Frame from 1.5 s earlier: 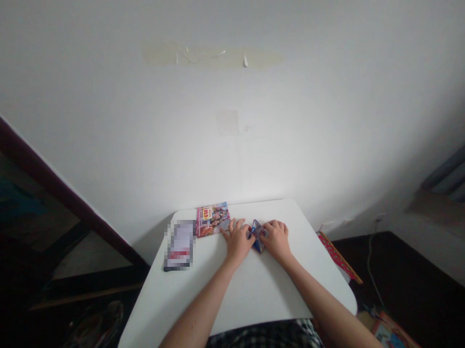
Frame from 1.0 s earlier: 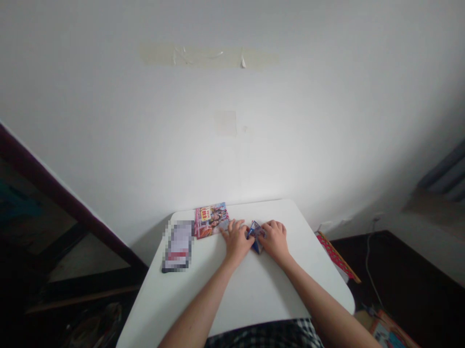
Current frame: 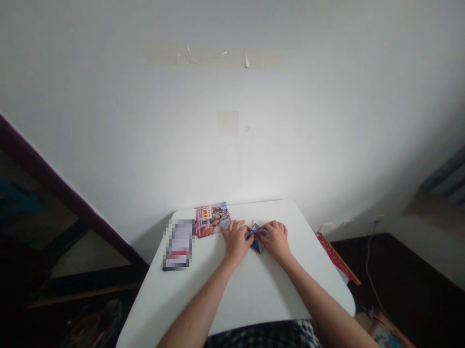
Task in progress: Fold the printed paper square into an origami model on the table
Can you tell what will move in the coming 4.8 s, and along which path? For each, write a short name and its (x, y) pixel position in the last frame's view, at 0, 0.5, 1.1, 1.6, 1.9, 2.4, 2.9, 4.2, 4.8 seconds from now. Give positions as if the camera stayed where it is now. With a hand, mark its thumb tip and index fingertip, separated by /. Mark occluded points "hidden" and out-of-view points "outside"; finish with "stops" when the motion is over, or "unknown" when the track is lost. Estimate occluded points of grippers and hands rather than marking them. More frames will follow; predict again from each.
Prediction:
left hand: (251, 236)/(250, 233) (250, 236)/(250, 233) (247, 234)/(249, 231) (249, 234)/(250, 232) (250, 236)/(250, 232) (258, 252)/(251, 230) stops

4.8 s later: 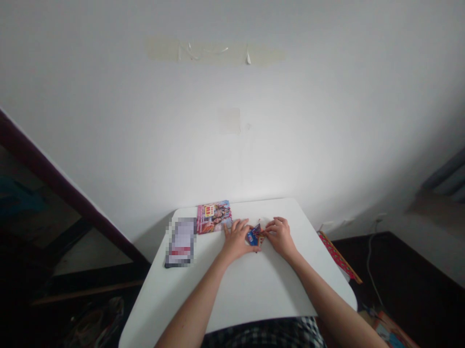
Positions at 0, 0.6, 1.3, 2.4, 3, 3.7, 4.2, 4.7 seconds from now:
left hand: (260, 250)/(253, 230) (254, 233)/(254, 228) (251, 227)/(253, 228) (257, 231)/(253, 233) (253, 228)/(253, 230) (243, 221)/(246, 224) (249, 226)/(251, 227) (255, 233)/(254, 232)

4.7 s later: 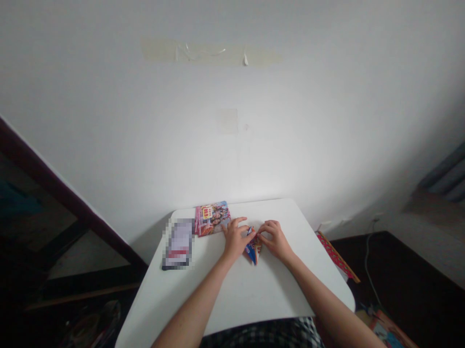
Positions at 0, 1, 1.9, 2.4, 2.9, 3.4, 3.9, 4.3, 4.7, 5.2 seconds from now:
printed origami paper: (253, 246) (251, 245) (250, 243) (252, 245) (251, 245) (250, 244) (250, 241) (256, 235) (256, 236) (259, 239)
left hand: (253, 233)/(252, 233) (250, 228)/(251, 231) (248, 225)/(250, 223) (254, 233)/(253, 234) (254, 233)/(254, 233) (250, 226)/(251, 228) (248, 224)/(251, 224) (246, 234)/(249, 231) (247, 237)/(248, 234) (250, 239)/(251, 237)

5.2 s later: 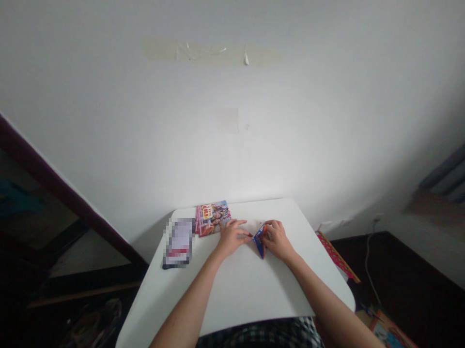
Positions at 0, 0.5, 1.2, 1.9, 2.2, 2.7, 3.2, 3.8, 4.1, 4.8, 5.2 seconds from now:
left hand: (250, 239)/(251, 237) (252, 240)/(253, 239) (255, 241)/(254, 238) (253, 237)/(250, 238) (253, 238)/(249, 239) (252, 239)/(250, 237) (249, 238)/(249, 234) (250, 239)/(249, 238) (251, 246)/(250, 239) (253, 258)/(250, 239) (252, 244)/(248, 237)

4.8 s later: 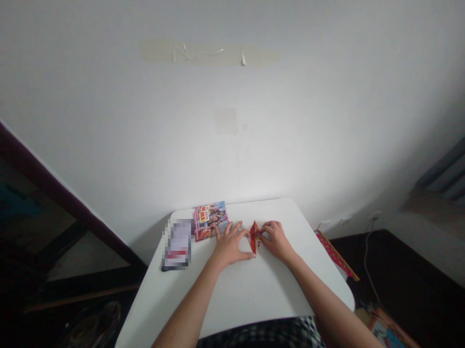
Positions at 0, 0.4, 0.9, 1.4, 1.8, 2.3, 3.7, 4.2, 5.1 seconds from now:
printed origami paper: (255, 237) (255, 237) (254, 239) (254, 241) (254, 241) (253, 243) (252, 246) stops
left hand: (253, 258)/(250, 239) (251, 244)/(248, 237) (246, 235)/(247, 236) (248, 236)/(249, 237) (247, 237)/(249, 239) (247, 237)/(248, 238) (248, 233)/(249, 234) stops
right hand: (261, 236)/(259, 234) (260, 236)/(259, 234) (260, 236)/(258, 234) (259, 235)/(259, 236) (259, 236)/(258, 237) (258, 238)/(257, 238) (257, 241)/(255, 241) stops

